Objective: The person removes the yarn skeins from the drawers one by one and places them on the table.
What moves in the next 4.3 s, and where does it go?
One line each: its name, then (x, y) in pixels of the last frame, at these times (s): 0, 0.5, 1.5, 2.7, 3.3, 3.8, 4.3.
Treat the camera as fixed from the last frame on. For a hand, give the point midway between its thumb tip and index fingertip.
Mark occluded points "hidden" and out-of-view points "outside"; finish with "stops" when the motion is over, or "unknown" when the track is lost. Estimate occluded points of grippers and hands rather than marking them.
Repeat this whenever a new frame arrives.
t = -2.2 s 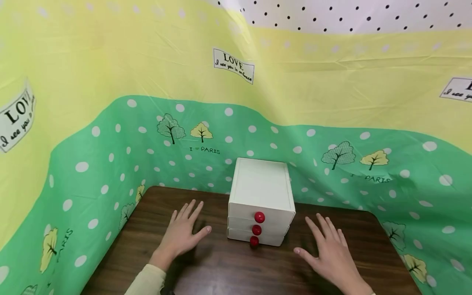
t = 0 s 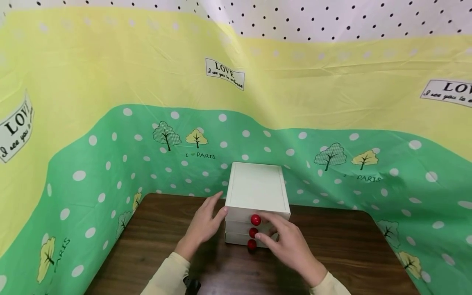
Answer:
white top drawer with red knob: (255, 217) (255, 217) (254, 217) (256, 227) (256, 233) (256, 238) (255, 241)
right hand: (263, 227) (260, 225) (260, 225) (260, 241) (260, 251) (259, 260) (257, 267)

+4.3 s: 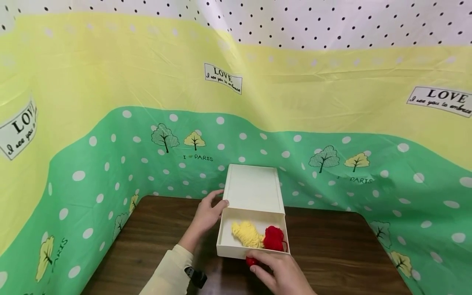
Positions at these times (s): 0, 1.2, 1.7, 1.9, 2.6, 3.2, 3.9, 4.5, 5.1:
yellow yarn skein: (248, 234) (248, 234) (248, 234) (248, 234) (248, 234) (243, 227) (241, 225) (250, 220) (264, 213)
right hand: (254, 265) (263, 257) (262, 241) (261, 237) (255, 236) (254, 237) (254, 233) (263, 227) (281, 218)

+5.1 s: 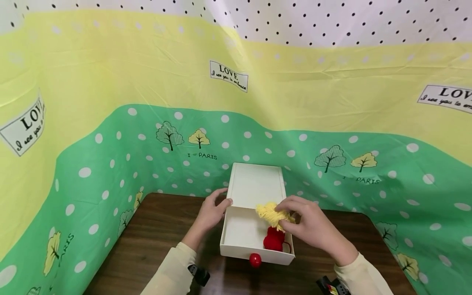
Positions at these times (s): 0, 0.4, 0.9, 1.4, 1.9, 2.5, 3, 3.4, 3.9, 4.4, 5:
yellow yarn skein: (273, 216) (289, 211) (301, 212) (302, 221) (303, 230) (303, 237) (304, 245) stops
right hand: (286, 218) (303, 214) (314, 216) (314, 223) (314, 231) (314, 239) (313, 247) (312, 247) (312, 246) (313, 239) (308, 233)

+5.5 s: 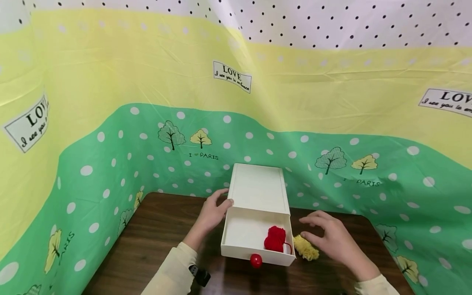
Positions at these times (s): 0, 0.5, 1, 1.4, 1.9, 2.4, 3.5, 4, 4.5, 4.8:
red yarn skein: (275, 239) (275, 239) (275, 239) (275, 239) (275, 239) (275, 240) (270, 238) (271, 235) (270, 231) (271, 229)
right hand: (308, 230) (300, 230) (290, 235) (285, 237) (280, 238) (278, 244) (273, 244) (276, 241) (275, 239) (277, 237)

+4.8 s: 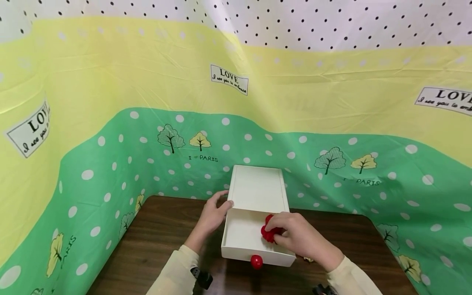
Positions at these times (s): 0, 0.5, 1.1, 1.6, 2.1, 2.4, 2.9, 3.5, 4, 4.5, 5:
red yarn skein: (271, 229) (276, 229) (288, 229) (304, 226) (312, 228) (315, 233) (317, 240) (321, 244) stops
right hand: (276, 237) (284, 235) (297, 235) (313, 232) (319, 232) (322, 234) (325, 241) (330, 243) (329, 244) (327, 245) (328, 239)

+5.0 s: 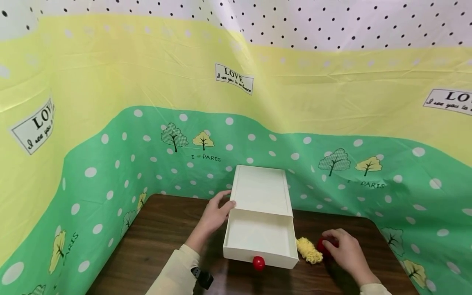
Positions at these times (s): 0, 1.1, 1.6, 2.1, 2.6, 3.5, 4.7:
white top drawer with red knob: (260, 242) (260, 242) (260, 242) (260, 242) (260, 242) (261, 241) (260, 232)
red yarn skein: (324, 247) hidden hidden (334, 250) stops
right hand: (331, 242) (310, 237) (302, 246) (292, 259) (284, 270) (266, 269) (265, 252)

